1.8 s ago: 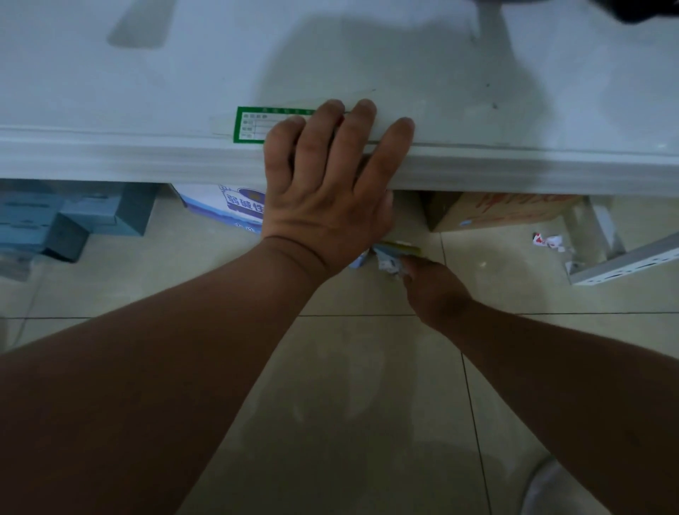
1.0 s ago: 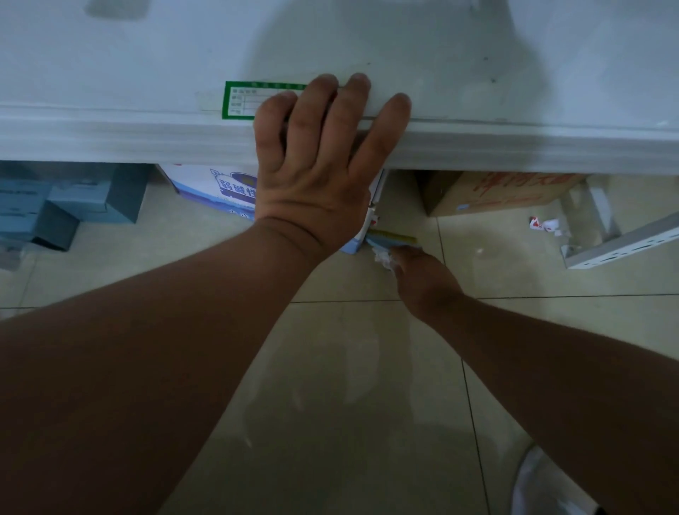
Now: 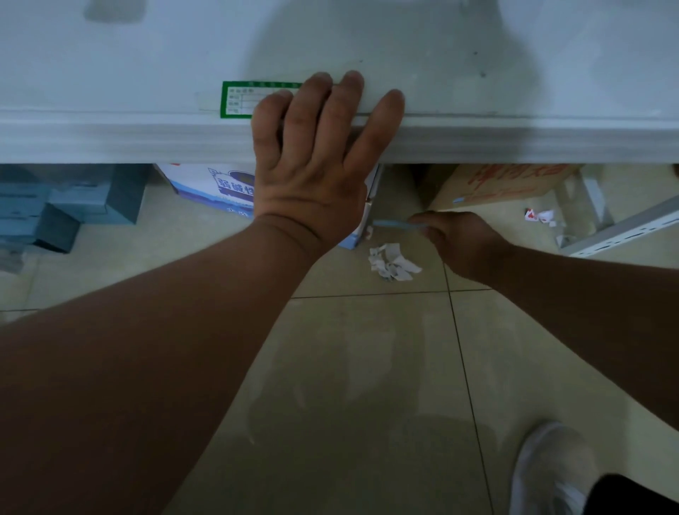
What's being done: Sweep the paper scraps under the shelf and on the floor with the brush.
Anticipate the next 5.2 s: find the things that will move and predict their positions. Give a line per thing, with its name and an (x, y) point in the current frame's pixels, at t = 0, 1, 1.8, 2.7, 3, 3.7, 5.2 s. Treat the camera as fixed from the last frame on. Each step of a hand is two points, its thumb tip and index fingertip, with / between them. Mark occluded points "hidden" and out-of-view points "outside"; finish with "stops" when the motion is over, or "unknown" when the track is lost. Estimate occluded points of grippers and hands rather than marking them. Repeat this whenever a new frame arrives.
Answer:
small blue brush with yellow bristles: (395, 224) (418, 193) (385, 240) (345, 271) (339, 272) (239, 267) (232, 314)
left hand: (345, 146)/(369, 97) (344, 147)/(371, 96) (337, 153)/(367, 96) (340, 166)/(376, 99) (300, 183)/(368, 108) (163, 130)/(183, 63) (186, 119)/(181, 57)
right hand: (428, 227)/(415, 218) (435, 206)/(434, 204) (403, 248)/(402, 236) (365, 260)/(363, 279) (361, 261)/(357, 278) (258, 256)/(259, 259) (257, 301)/(260, 317)

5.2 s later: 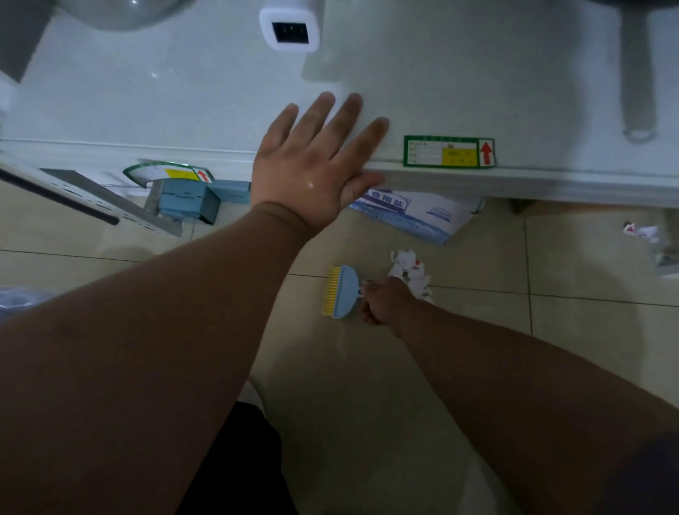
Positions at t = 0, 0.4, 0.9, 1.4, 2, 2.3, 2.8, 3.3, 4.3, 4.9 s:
small blue brush with yellow bristles: (344, 292) (396, 283) (400, 261) (438, 274) (440, 292) (468, 290) (461, 270) (498, 281) (540, 281) (510, 282)
right hand: (365, 284)/(363, 297) (420, 284)/(422, 285) (422, 269)/(419, 273) (465, 286)/(463, 282) (474, 283)/(476, 281) (506, 279)/(504, 271) (491, 272)/(492, 268) (539, 296)/(533, 291) (585, 276)/(574, 271) (549, 276)/(542, 274)

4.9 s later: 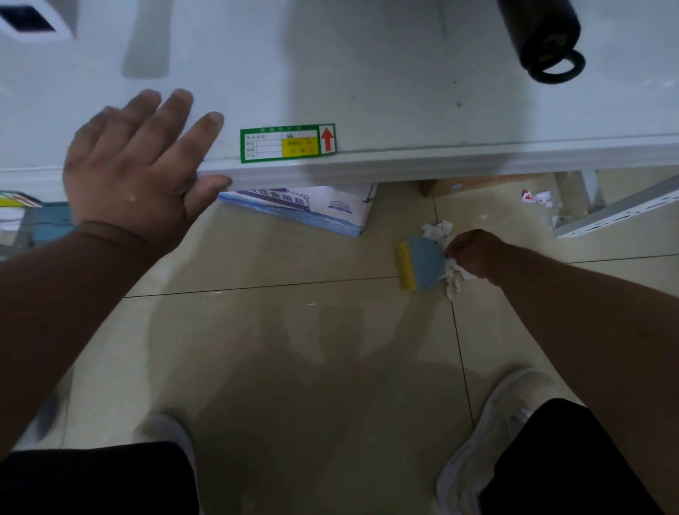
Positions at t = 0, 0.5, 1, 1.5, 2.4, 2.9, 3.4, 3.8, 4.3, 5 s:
small blue brush with yellow bristles: (422, 263) (438, 256) (424, 260) (446, 272) (559, 221) (556, 181) (558, 185) (526, 205) (547, 187) (463, 224)
small red and white paper scraps: (535, 198) (535, 198) (535, 198) (535, 198) (535, 198) (535, 198) (535, 198) (511, 206) (498, 216) (453, 232)
left hand: (220, 171)/(203, 112) (217, 169)/(201, 111) (221, 171)/(205, 112) (411, 266)/(451, 211) (361, 378)/(398, 315) (360, 381)/(397, 317) (382, 349)/(397, 276) stops
right hand: (454, 252)/(450, 251) (470, 239)/(465, 229) (462, 254)/(449, 252) (490, 258)/(477, 258) (592, 233)/(583, 233) (579, 194)/(579, 196) (578, 206)/(578, 205) (535, 226)/(532, 223) (567, 204)/(565, 203) (483, 237)/(480, 235)

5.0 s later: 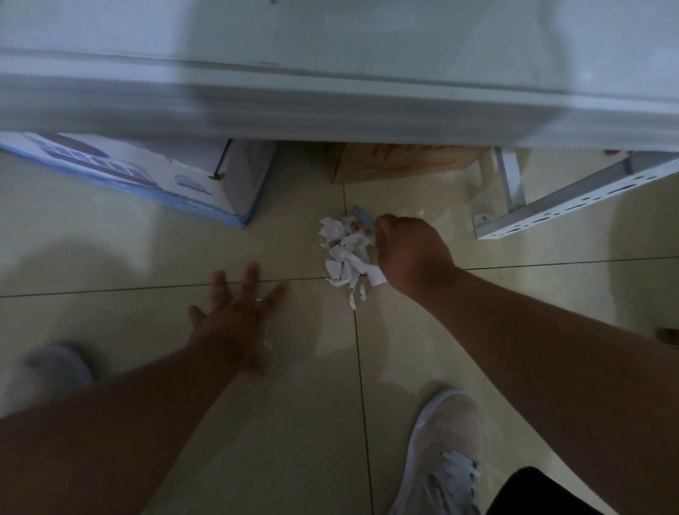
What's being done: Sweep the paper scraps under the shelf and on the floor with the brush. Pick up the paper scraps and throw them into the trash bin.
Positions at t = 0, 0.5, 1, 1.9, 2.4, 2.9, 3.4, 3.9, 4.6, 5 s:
small blue brush with yellow bristles: (364, 218) (344, 216) (390, 214) (322, 277) (272, 351) outside (42, 340) (176, 354) hidden hidden
pile of white paper scraps: (348, 255) (342, 256) (348, 279) (302, 301) (294, 312) (294, 312) (294, 312) (294, 312) (306, 307) (297, 317)
small red and white paper scraps: (354, 227) (355, 242) (355, 258) stops
left hand: (255, 373)/(283, 281) (252, 372)/(285, 283) (253, 375)/(282, 282) (249, 379)/(264, 317) (198, 369)/(184, 349) outside outside (112, 391)/(110, 354) (286, 316)/(294, 276) (294, 319)/(291, 313)
right hand: (386, 235)/(385, 232) (363, 244)/(350, 229) (418, 237)/(406, 225) (332, 309)/(330, 309) (282, 332)/(282, 365) outside outside (183, 389)/(185, 366) (302, 345)/(339, 298) (299, 319)/(302, 308)

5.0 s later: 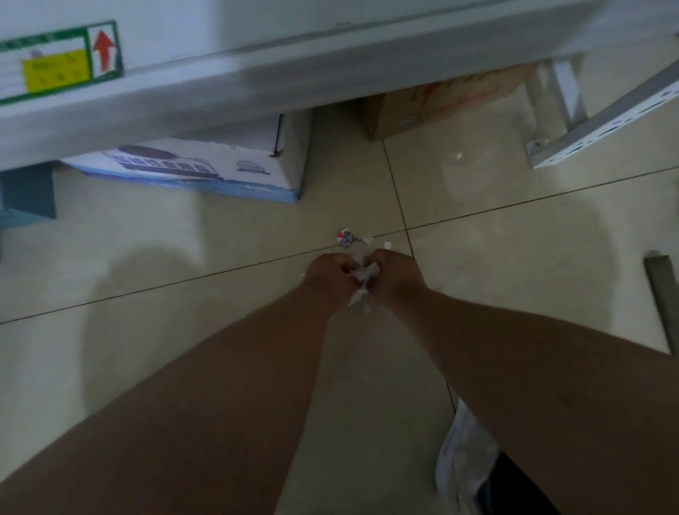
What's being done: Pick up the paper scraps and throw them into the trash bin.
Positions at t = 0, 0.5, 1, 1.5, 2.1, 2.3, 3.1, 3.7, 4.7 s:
pile of white paper scraps: (363, 276) (320, 264) outside hidden hidden outside outside hidden hidden
left hand: (360, 279)/(356, 274) (319, 268)/(310, 259) outside unknown
right hand: (365, 278)/(366, 267) (322, 274)/(327, 270) outside unknown

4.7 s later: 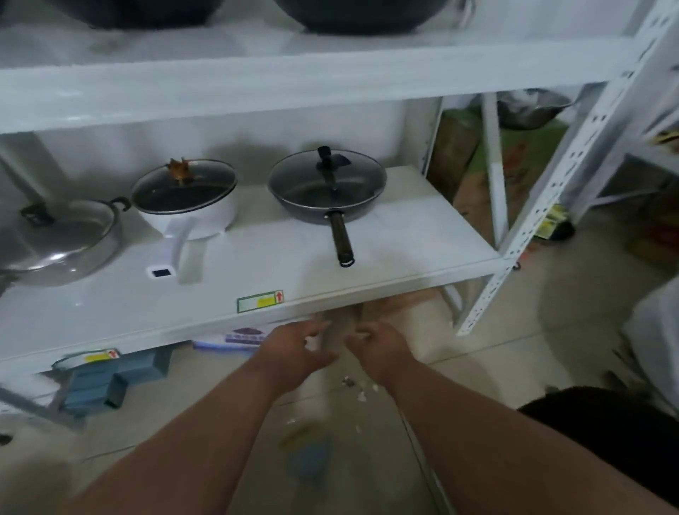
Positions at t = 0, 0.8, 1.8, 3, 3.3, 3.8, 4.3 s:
small red and white paper scraps: (350, 382) (350, 382) (359, 388) (362, 393) (361, 393) (371, 400) (363, 395)
left hand: (338, 354)/(329, 324) (353, 389)/(347, 361) (353, 392)/(354, 387) (356, 402)/(356, 393) (358, 403)/(357, 395) (361, 438)/(355, 418) (346, 401)/(347, 403)
right hand: (343, 340)/(345, 338) (381, 405)/(390, 381) (363, 392)/(365, 387) (363, 391)/(364, 394) (365, 397)/(366, 393) (371, 399)/(373, 403) (361, 394)/(366, 396)

